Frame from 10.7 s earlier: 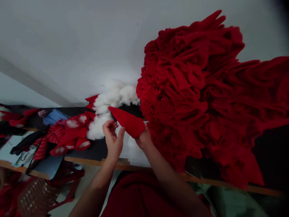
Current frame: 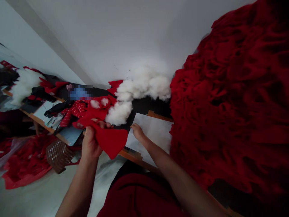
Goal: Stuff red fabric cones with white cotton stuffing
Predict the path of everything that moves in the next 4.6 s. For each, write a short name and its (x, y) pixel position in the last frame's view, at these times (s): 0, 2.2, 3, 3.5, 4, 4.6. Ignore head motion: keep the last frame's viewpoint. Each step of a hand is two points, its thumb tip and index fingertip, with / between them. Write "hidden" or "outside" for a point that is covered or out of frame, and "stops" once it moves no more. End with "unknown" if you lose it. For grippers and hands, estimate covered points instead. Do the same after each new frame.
red fabric cone: (110, 140) (160, 149) (159, 152) (158, 155) (153, 147) (143, 137)
left hand: (91, 122)/(98, 119) (149, 135)/(154, 133) (150, 135)/(155, 133) (145, 129)/(148, 133) (139, 129)/(146, 131) (127, 123)/(134, 124)

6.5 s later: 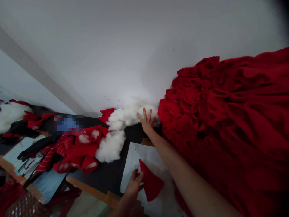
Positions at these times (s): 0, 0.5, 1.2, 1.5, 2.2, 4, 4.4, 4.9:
red fabric cone: (150, 182) (156, 164) (162, 169) (164, 175) (179, 183) (169, 202) (159, 191) (164, 188)
clump of white cotton stuffing: (148, 113) (148, 125) (149, 133) stops
tuft of white cotton stuffing: hidden (153, 180) outside (178, 205) hidden hidden hidden hidden
left hand: (142, 170)/(140, 169) (144, 133)/(143, 123) (168, 175)/(162, 160) (160, 177)/(162, 168) (182, 201)/(175, 184) (162, 187)/(165, 185) (154, 183)/(159, 180) (159, 182)/(167, 180)
right hand: (144, 119)/(138, 113) (146, 133)/(142, 132) outside outside/(191, 210) unknown

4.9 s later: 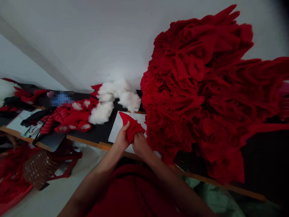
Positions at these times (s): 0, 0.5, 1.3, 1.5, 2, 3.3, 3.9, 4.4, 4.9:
red fabric cone: (132, 127) (134, 129) (130, 126) (131, 127) (133, 128) (121, 114) (126, 103) (123, 113) (126, 104)
clump of white cotton stuffing: (130, 101) (130, 101) (130, 101) (130, 101) (130, 101) (125, 96) (130, 93) (128, 95) (131, 94)
left hand: (128, 122)/(133, 121) (126, 120)/(134, 120) (128, 120)/(130, 120) (127, 119)/(132, 120) (125, 120)/(130, 122) (119, 107)/(124, 106) (127, 99)/(129, 99) (122, 105)/(127, 104) (125, 99)/(127, 99)

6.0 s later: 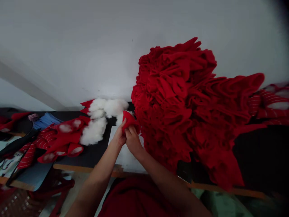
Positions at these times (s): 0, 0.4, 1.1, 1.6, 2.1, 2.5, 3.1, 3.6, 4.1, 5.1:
red fabric cone: (129, 121) (127, 122) (125, 128) (126, 132) (123, 134) (126, 135) (124, 134) (126, 134) (128, 134) (124, 138)
left hand: (127, 120)/(131, 120) (125, 123)/(129, 124) (122, 137)/(120, 131) (120, 142)/(119, 133) (118, 139)/(118, 136) (122, 139)/(122, 134) (123, 138)/(123, 135) (125, 142)/(123, 133) (121, 139)/(123, 135) (121, 141)/(120, 136)
right hand: (130, 129)/(124, 123) (131, 133)/(125, 127) (129, 136)/(129, 128) (132, 138)/(129, 133) (128, 140)/(130, 129) (132, 138)/(131, 132) (129, 139)/(129, 131) (131, 136)/(129, 131) (133, 136)/(132, 132) (130, 142)/(129, 132)

